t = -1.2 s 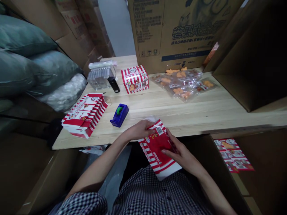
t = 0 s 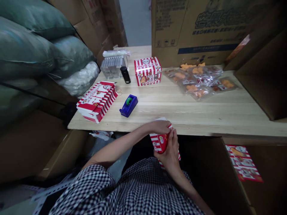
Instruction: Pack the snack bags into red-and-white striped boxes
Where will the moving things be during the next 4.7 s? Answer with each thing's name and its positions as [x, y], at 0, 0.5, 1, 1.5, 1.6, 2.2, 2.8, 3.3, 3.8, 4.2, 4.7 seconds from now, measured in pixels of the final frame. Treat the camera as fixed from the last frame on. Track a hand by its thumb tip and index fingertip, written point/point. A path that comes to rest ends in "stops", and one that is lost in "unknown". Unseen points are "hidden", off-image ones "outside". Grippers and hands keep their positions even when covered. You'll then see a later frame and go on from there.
red-and-white striped box: [163, 143] [169, 132] [166, 143] [171, 138] [171, 138] [167, 141] [164, 152] [165, 152] [166, 153] [165, 152] [166, 155]
left hand: [172, 131]/[168, 133] [169, 136]/[170, 127] [159, 127]/[159, 124] [171, 143]/[167, 130] [171, 142]/[169, 133] [161, 140]/[163, 135] [155, 132]/[154, 125] [153, 130]/[155, 132] [156, 129]/[154, 121] [158, 129]/[158, 126] [161, 129]/[162, 124]
right hand: [155, 148]/[173, 129] [160, 143]/[182, 123] [178, 136]/[177, 126] [175, 138]/[181, 127] [174, 138]/[181, 127] [180, 142]/[177, 131] [177, 149]/[171, 139] [178, 135]/[176, 129] [178, 131]/[178, 132] [176, 131]/[172, 127] [176, 131]/[173, 126]

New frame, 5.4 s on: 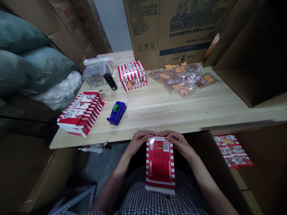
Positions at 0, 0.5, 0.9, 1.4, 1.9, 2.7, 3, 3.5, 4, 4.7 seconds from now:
red-and-white striped box: [160, 163] [161, 161] [160, 162] [161, 166] [167, 156] [163, 149] [163, 147] [164, 143] [164, 140] [154, 132]
left hand: [151, 137]/[153, 137] [154, 134]/[156, 135] [153, 135]/[156, 137] [151, 148]/[157, 141] [109, 118]/[107, 117] [109, 123]/[110, 126] unknown
right hand: [168, 137]/[168, 139] [164, 135]/[160, 135] [164, 137]/[158, 136] [166, 146]/[161, 141] [179, 141]/[177, 138] [176, 139]/[175, 133] unknown

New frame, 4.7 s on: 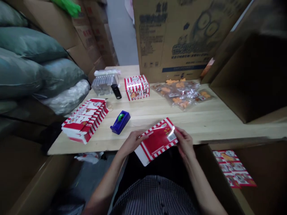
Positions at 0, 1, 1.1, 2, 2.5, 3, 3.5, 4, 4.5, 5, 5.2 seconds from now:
red-and-white striped box: [157, 141] [151, 128] [151, 128] [151, 132] [154, 138] [155, 136] [155, 138] [151, 139] [159, 128] [161, 130] [160, 132]
clear snack bag: [181, 102] [188, 97] [188, 100] [114, 148] [125, 153] [129, 145] [130, 145] [130, 138] [157, 121] [161, 125] [160, 128]
left hand: [149, 136]/[151, 136] [139, 122]/[137, 115] [143, 122]/[136, 111] [112, 154]/[108, 151] [121, 155]/[121, 152] [126, 148]/[127, 145] [132, 143]/[135, 138] [131, 138]/[131, 136] [146, 131]/[138, 114] [153, 130]/[156, 124] [153, 126]/[154, 129]
right hand: [175, 129]/[174, 127] [209, 90]/[205, 93] [211, 92]/[208, 96] [153, 143]/[142, 123] [155, 150]/[145, 129] [156, 149]/[146, 129] [155, 151]/[146, 130] [149, 151]/[145, 127] [149, 138]/[174, 120] [171, 124]/[170, 122] [169, 125]/[168, 124]

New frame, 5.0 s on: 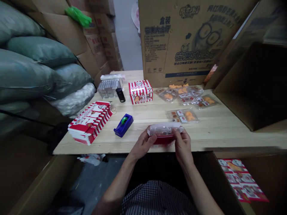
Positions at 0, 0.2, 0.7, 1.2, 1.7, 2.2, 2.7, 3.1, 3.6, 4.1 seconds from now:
red-and-white striped box: [165, 135] [163, 137] [158, 186] [159, 181] [159, 180] [160, 183] [160, 180] stops
clear snack bag: [165, 130] [163, 132] [158, 161] [160, 158] [158, 156] hidden hidden hidden hidden hidden
left hand: [156, 134]/[160, 129] [157, 130]/[157, 133] [153, 160]/[153, 159] [147, 155]/[150, 152] [148, 157]/[149, 155] [151, 157]/[156, 154] [153, 158]/[157, 152] [152, 155]/[157, 155] [156, 155]/[160, 151] [154, 155]/[160, 151]
right hand: [174, 129]/[173, 127] [173, 131]/[171, 129] [166, 160]/[165, 160] [168, 157]/[167, 153] [171, 152]/[167, 155] [171, 158]/[167, 155] [168, 160]/[165, 155] [168, 157]/[164, 157] [166, 155]/[161, 152] [166, 155]/[162, 153]

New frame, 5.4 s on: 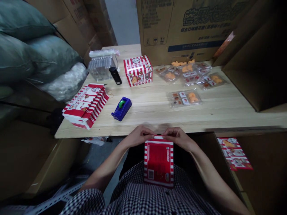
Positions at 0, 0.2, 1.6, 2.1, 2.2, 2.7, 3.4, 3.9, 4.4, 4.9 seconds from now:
red-and-white striped box: [159, 161] [159, 161] [156, 163] [160, 164] [160, 164] [163, 161] [170, 140] [162, 118] [155, 117] [154, 118]
left hand: [156, 137]/[159, 136] [153, 139]/[159, 136] [167, 139]/[167, 144] [155, 144]/[160, 136] [154, 143]/[159, 137] [143, 132]/[143, 124] [114, 111]/[115, 113] [113, 119]/[113, 121] [152, 111]/[145, 98] [152, 112]/[146, 100]
right hand: [163, 137]/[162, 138] [165, 138]/[161, 138] [167, 145]/[165, 128] [174, 145]/[169, 137] [175, 146]/[169, 140] [166, 142]/[162, 139] [177, 132]/[177, 125] [165, 118]/[163, 111] [159, 118]/[154, 113] [159, 117]/[151, 108]

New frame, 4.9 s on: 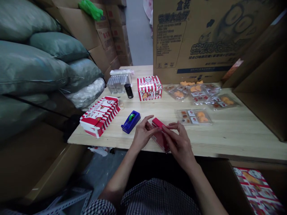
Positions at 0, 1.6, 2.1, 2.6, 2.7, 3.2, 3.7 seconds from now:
red-and-white striped box: [161, 134] hidden hidden hidden [269, 188] stops
red-and-white striped box: [100, 112] hidden [99, 111] [147, 112] [161, 126] [162, 157] [157, 167]

